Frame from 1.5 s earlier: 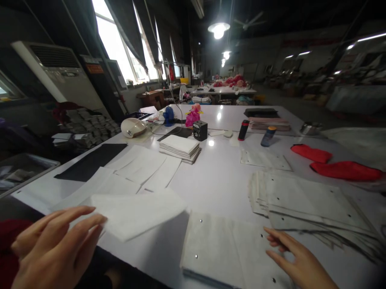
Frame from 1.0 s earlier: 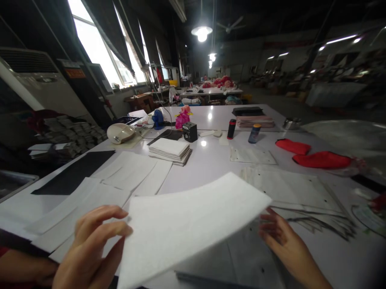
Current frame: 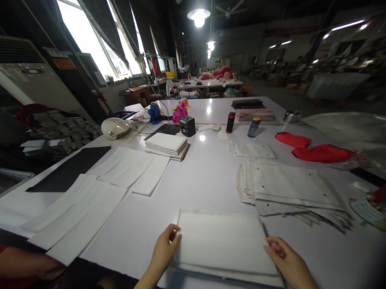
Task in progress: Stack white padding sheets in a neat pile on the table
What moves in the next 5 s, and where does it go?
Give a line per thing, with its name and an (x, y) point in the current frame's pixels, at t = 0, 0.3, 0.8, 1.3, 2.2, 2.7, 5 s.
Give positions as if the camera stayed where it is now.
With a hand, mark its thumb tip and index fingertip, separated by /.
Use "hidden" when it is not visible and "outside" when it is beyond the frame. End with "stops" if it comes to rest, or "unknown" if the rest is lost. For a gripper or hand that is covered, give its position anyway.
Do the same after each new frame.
grey fabric panel with snaps: (291, 183) (291, 183) (291, 183) (291, 183) (291, 183) (291, 183) (283, 238)
left hand: (179, 235)/(179, 232) (180, 233)/(179, 232) (182, 233)/(178, 231) (182, 235)/(183, 223) (212, 244)/(212, 223) (204, 240)/(205, 219) (240, 212)/(240, 205)
right hand: (266, 247)/(267, 244) (265, 249)/(266, 246) (265, 248)/(265, 246) (263, 248)/(264, 246) (219, 246)/(217, 225) (237, 243)/(236, 222) (357, 258)/(333, 247)

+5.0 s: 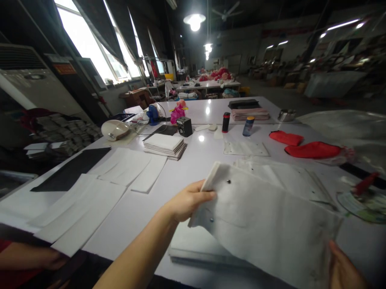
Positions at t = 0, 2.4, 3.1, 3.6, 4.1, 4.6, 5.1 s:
white padding sheet: (149, 173) (215, 222) (214, 230) stops
grey fabric panel with snaps: (265, 225) (207, 206) hidden hidden hidden hidden hidden
left hand: (216, 196)/(219, 192) (156, 217)/(156, 218) (175, 216)/(173, 211) (177, 216)/(173, 212) (177, 217)/(174, 213) (193, 226)/(195, 214) (205, 233)/(204, 215)
right hand: (327, 238)/(310, 231) (263, 224)/(262, 215) unknown

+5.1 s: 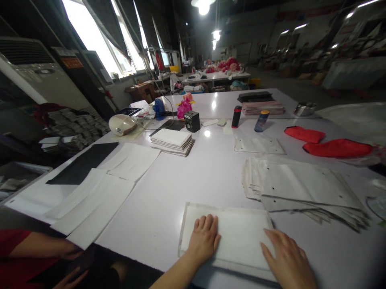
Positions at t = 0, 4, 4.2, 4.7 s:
white padding sheet: (104, 210) (104, 210) (95, 214) (186, 217)
left hand: (219, 237)/(217, 218) (68, 253)/(77, 247) (58, 251)/(65, 245) (81, 246)/(85, 248)

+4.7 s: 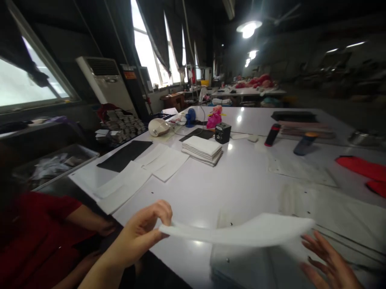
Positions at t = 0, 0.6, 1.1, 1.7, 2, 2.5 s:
white padding sheet: (238, 231) (275, 266) (272, 265) (270, 264) (271, 262) (275, 265)
left hand: (166, 229)/(164, 232) (226, 229)/(223, 217) (225, 230)/(223, 225) (228, 232)/(224, 227) (227, 233)/(225, 227) (246, 247)/(251, 232)

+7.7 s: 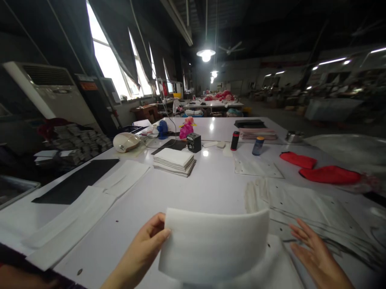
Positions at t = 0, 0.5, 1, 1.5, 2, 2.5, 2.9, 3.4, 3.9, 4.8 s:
white padding sheet: (216, 246) (240, 263) (238, 262) stops
left hand: (169, 229)/(169, 229) (198, 238)/(195, 239) (195, 238)/(191, 238) (197, 236)/(191, 238) (197, 238)/(192, 238) (207, 244)/(209, 234) (229, 266)/(227, 242) (231, 268)/(229, 241) (221, 265)/(219, 237) (222, 260)/(224, 236)
right hand: (290, 243)/(294, 221) (295, 266)/(293, 253) (287, 262)/(287, 258) (286, 263)/(285, 260) (284, 263)/(285, 261) (283, 262)/(284, 260) (282, 262)/(283, 260) (244, 262)/(242, 241) (261, 268)/(263, 245) (368, 230)/(372, 234)

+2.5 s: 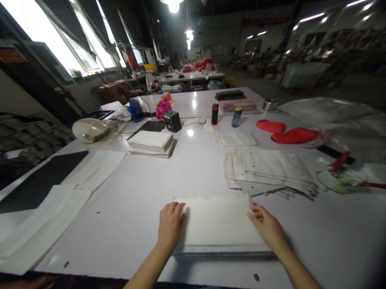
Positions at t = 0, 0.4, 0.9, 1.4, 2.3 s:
left hand: (185, 214)/(186, 206) (206, 226)/(204, 208) (208, 228)/(206, 207) (200, 227)/(197, 206) (201, 223)/(202, 204)
right hand: (250, 213)/(251, 211) (249, 213)/(250, 211) (218, 220)/(217, 205) (233, 221)/(235, 203) (314, 175)/(316, 178)

